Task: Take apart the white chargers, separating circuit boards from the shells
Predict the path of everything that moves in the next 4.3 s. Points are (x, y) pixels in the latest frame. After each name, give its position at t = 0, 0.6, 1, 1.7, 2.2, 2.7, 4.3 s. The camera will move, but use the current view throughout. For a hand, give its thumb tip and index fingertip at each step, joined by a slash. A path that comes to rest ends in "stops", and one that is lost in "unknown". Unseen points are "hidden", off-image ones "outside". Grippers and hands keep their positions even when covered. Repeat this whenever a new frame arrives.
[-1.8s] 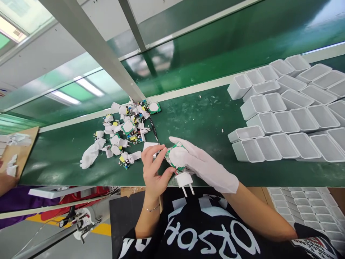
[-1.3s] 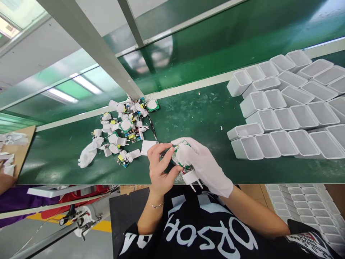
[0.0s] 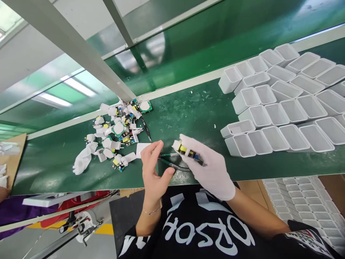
green circuit board with wired white plug: (188, 152) (176, 160) (177, 164) (187, 172) (288, 176) hidden (228, 183)
hollow white charger shell: (238, 128) (238, 128) (238, 128) (238, 128) (238, 128) (217, 144) (204, 176)
left hand: (175, 172)/(165, 144) (171, 175)/(171, 150) (167, 175)/(178, 156) (176, 171)/(190, 161) (213, 148)/(218, 133) (215, 148)/(213, 145) (214, 185)/(221, 162)
right hand: (184, 154)/(179, 144) (188, 198)/(195, 154) (175, 180)/(173, 155) (188, 185)/(185, 149) (310, 184)/(331, 148) unknown

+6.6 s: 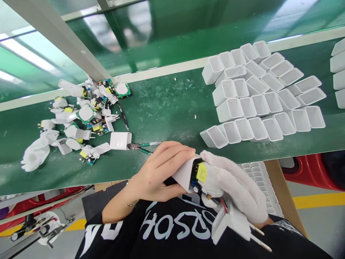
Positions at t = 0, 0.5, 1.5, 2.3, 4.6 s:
green circuit board with wired white plug: (206, 178) (191, 175) hidden hidden (119, 172)
hollow white charger shell: (184, 173) (175, 171) (143, 140) hidden (129, 170)
green-handled cutting pliers: (142, 147) (142, 147) (142, 147) (142, 147) (145, 130)
left hand: (199, 191)/(199, 158) (189, 186)/(191, 156) (126, 134)/(140, 126) unknown
right hand: (203, 182)/(197, 156) (209, 169)/(211, 126) (196, 145)/(179, 137) (187, 158)/(178, 145) (154, 129)/(155, 118)

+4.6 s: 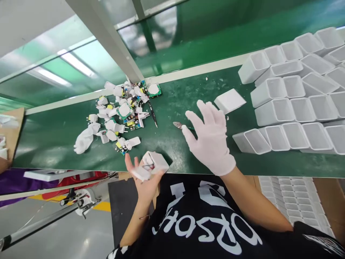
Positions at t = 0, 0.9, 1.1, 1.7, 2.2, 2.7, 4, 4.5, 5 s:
green circuit board with wired white plug: (148, 163) hidden hidden (154, 158) (154, 156) (157, 156) hidden hidden hidden
hollow white charger shell: (156, 163) (160, 144) (161, 157) (151, 157) (151, 155) (153, 155) (163, 141) hidden hidden
green-handled cutting pliers: (180, 126) (185, 126) (185, 126) (179, 150) (176, 158) (178, 156) hidden hidden hidden
left hand: (160, 167)/(128, 152) (147, 143)/(160, 134) (162, 163)/(159, 141) (159, 156)/(154, 140) (153, 155)/(156, 136) (151, 154)/(159, 143) (166, 148)/(158, 133) unknown
right hand: (184, 126)/(185, 116) (183, 136)/(182, 132) (188, 140)/(197, 139) (188, 157)/(205, 171) (184, 161)/(202, 177) (191, 160)/(192, 174) unknown

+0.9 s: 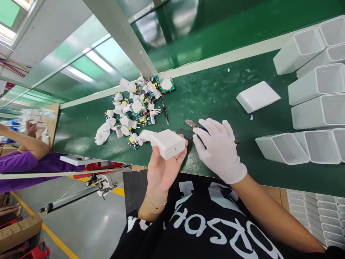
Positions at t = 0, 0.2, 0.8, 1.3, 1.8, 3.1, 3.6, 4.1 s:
hollow white charger shell: (169, 144) (170, 158) (160, 156) (160, 154) (162, 154) (174, 139) hidden hidden
green-handled cutting pliers: (195, 126) (195, 126) (188, 154) (185, 161) (187, 158) hidden hidden hidden
left hand: (156, 143)/(170, 133) (169, 164)/(169, 140) (168, 155)/(164, 139) (162, 153)/(165, 135) (160, 153)/(168, 142) (177, 146)/(169, 131) unknown
right hand: (195, 136)/(194, 131) (201, 140)/(211, 140) (199, 160)/(217, 177) (194, 163)/(213, 183) (201, 164)/(202, 177) unknown

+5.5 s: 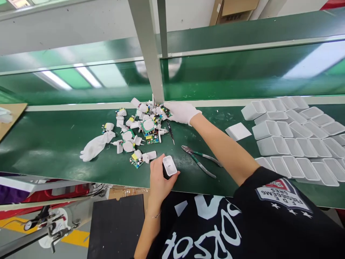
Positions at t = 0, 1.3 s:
hollow white charger shell: (169, 166) (231, 186)
green circuit board with wired white plug: (167, 112) (260, 200)
left hand: (174, 170)/(166, 155) (226, 190)/(240, 166)
right hand: (169, 120)/(165, 109) (267, 192)/(235, 175)

